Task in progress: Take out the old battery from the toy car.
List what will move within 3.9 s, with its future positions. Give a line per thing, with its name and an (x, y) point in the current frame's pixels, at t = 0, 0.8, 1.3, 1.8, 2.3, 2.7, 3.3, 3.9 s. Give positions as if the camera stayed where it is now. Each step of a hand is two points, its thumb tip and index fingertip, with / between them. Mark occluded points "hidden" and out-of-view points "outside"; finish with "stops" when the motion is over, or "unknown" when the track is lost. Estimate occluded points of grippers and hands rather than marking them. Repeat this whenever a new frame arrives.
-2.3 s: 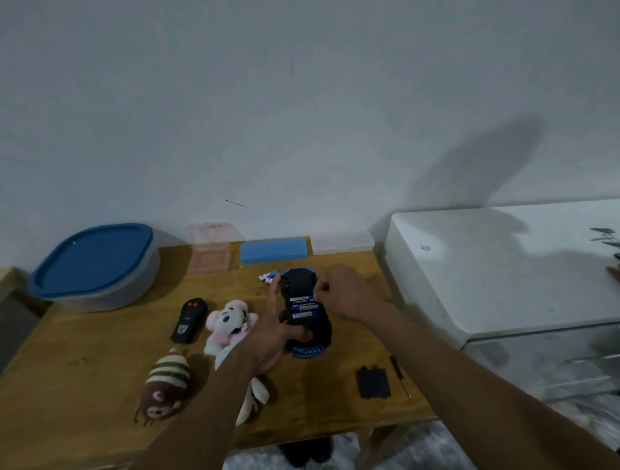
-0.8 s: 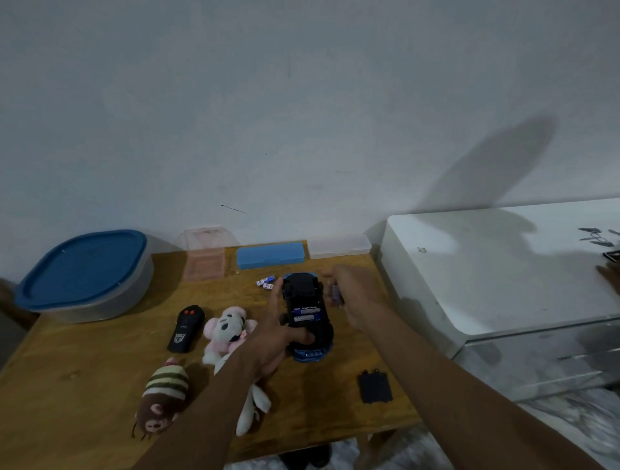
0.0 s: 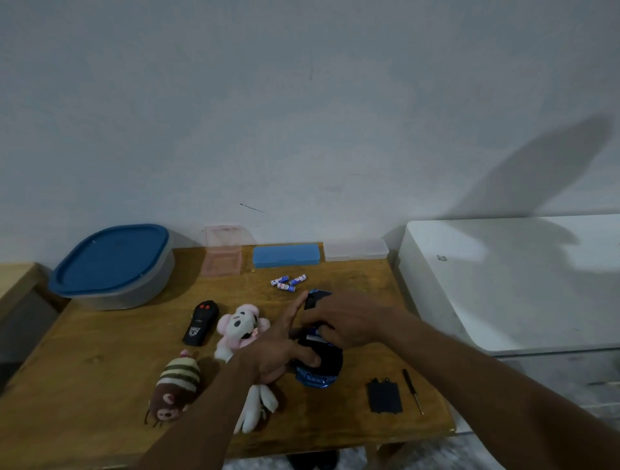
black and blue toy car: (319, 347) (315, 320) (307, 314) (307, 313) (311, 311) (317, 315) (323, 353) (336, 371)
dark blue old battery: (316, 338) (315, 322) (309, 317) (310, 315) (310, 311) (327, 290) (376, 323) (389, 351)
left hand: (316, 367)/(316, 295) (316, 349)/(302, 282) (315, 342)/(284, 278) (317, 340)/(286, 275) (317, 340)/(289, 274) (323, 343)/(297, 277) (325, 382)/(312, 314) (344, 400)/(331, 334)
right hand: (317, 325)/(295, 325) (335, 277)/(334, 295) (327, 291)/(325, 308) (328, 298)/(323, 310) (314, 296)/(324, 297) (331, 279)/(327, 287) (360, 296)/(367, 311) (373, 328)/(378, 342)

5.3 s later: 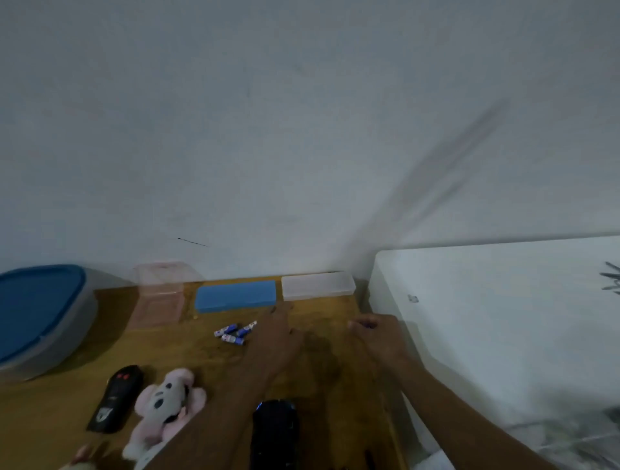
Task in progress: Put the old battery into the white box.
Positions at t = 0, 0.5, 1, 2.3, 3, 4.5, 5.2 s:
left hand: (302, 324)/(293, 302) (314, 301)/(313, 275) (309, 293)/(317, 272) (310, 302)/(314, 287) (323, 286)/(327, 274) (314, 268)/(322, 263) (290, 291)/(292, 283)
right hand: (350, 321)/(349, 323) (350, 292)/(351, 297) (349, 290)/(349, 293) (349, 289)/(351, 293) (350, 288)/(350, 296) (338, 266)/(337, 261) (348, 279)/(346, 281)

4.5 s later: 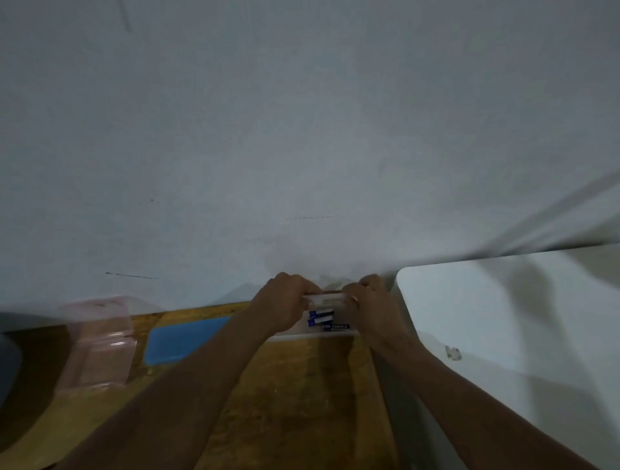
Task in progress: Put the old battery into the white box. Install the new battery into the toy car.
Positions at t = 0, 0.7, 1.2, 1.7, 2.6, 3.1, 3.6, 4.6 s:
black and blue toy car: hidden hidden hidden outside outside outside outside (146, 412)
left hand: (309, 300)/(321, 289) (277, 332)/(281, 317) (276, 340)/(279, 323) (284, 359)/(270, 325) outside outside outside outside/(98, 383)
right hand: (344, 295)/(342, 284) (358, 313)/(356, 313) (355, 321)/(356, 316) (341, 351)/(346, 322) outside outside outside (173, 400)/(169, 411)

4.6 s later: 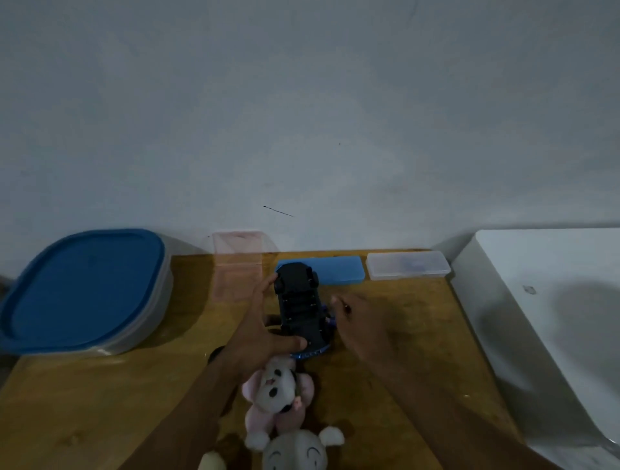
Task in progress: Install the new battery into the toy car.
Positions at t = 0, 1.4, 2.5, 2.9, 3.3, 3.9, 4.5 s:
black and blue toy car: (302, 310) (298, 293) (309, 298) (311, 301) (309, 301) (310, 295) (314, 300)
blue and white new battery: hidden (337, 312) (344, 294) (319, 285) (307, 287) (304, 283) (307, 288)
blue and white new battery: hidden hidden (365, 280) (350, 273) (336, 278) (347, 273) (343, 277)
left hand: (305, 348)/(284, 277) (300, 323)/(277, 260) (312, 332)/(286, 264) (313, 336)/(284, 266) (312, 337)/(284, 265) (312, 333)/(284, 259) (317, 339)/(289, 263)
right hand: (334, 297)/(327, 307) (333, 286)/(329, 300) (349, 273)/(337, 284) (329, 268)/(330, 280) (314, 274)/(329, 288) (315, 272)/(327, 286) (316, 278)/(330, 292)

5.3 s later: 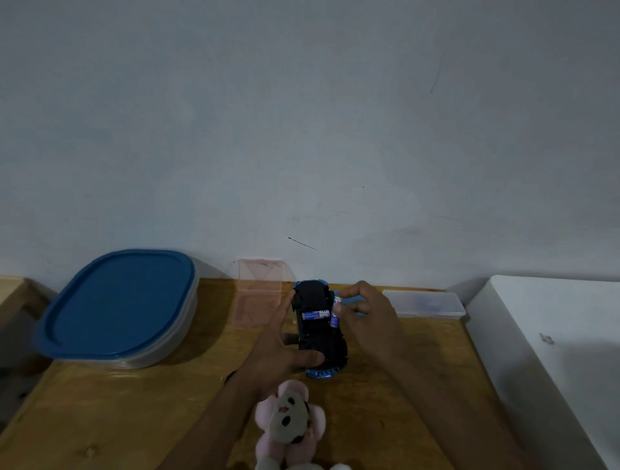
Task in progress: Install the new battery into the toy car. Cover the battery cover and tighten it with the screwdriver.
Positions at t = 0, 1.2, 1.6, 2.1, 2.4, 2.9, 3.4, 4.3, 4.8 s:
black and blue toy car: (319, 328) (314, 323) (316, 324) (313, 322) (311, 320) (308, 315) (310, 317) (365, 380) outside
blue and white new battery: (316, 315) (312, 310) (313, 311) (310, 309) (309, 308) (306, 302) (308, 304) (363, 364) outside
blue and white new battery: (335, 312) (313, 319) (314, 320) (311, 318) (309, 317) (307, 311) (308, 313) (364, 375) outside
blue and white new battery: hidden hidden (337, 305) (337, 311) (324, 316) (314, 317) (308, 322) (364, 386) outside
left hand: (320, 363)/(301, 294) (318, 358)/(302, 294) (320, 361)/(298, 299) (315, 356)/(293, 295) (314, 354)/(294, 295) (312, 350)/(287, 285) (310, 357)/(297, 290) (367, 416)/(353, 333) outside/(413, 453)
right hand: (336, 302)/(338, 298) (333, 305)/(326, 298) (328, 307)/(336, 297) (324, 316)/(329, 305) (320, 307)/(328, 294) (320, 306)/(328, 308) (319, 323)/(331, 312) (388, 358)/(381, 357) outside

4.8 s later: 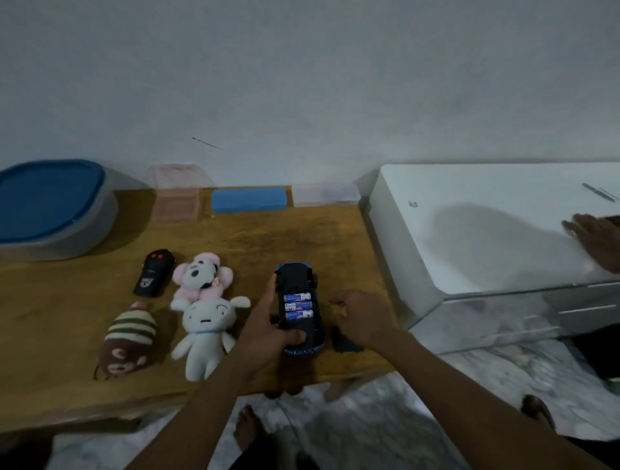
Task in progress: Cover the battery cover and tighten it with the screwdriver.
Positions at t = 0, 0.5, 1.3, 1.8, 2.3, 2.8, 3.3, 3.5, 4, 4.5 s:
black and blue toy car: (298, 308) (303, 341) (315, 325) (311, 323) (313, 328) (315, 330) (316, 328) (316, 327) (318, 320) (322, 318)
blue and white new battery: (297, 298) (301, 329) (312, 315) hidden hidden hidden hidden hidden hidden hidden
blue and white new battery: (298, 306) (302, 339) (313, 323) hidden hidden hidden hidden hidden hidden hidden
blue and white new battery: (299, 315) (304, 348) (315, 333) (312, 333) hidden hidden hidden hidden hidden hidden
black battery cover: (344, 340) (343, 340) (341, 312) (311, 316) (313, 323) (316, 327) (316, 324) (316, 324) (317, 317) (322, 316)
left hand: (304, 339)/(283, 274) (309, 368)/(284, 301) (320, 358)/(297, 286) (315, 355)/(290, 284) (318, 360)/(290, 288) (317, 362)/(293, 290) (317, 362)/(293, 288) (318, 361)/(294, 286) (321, 351)/(294, 280) (317, 326)/(298, 279)
right hand: (332, 312)/(335, 308) (350, 349)/(342, 322) (352, 302)/(341, 293) (325, 300)/(311, 289) (321, 314)/(310, 299) (327, 317)/(314, 302) (333, 311)/(318, 302) (332, 310)/(317, 303) (322, 310)/(312, 293) (330, 309)/(346, 278)

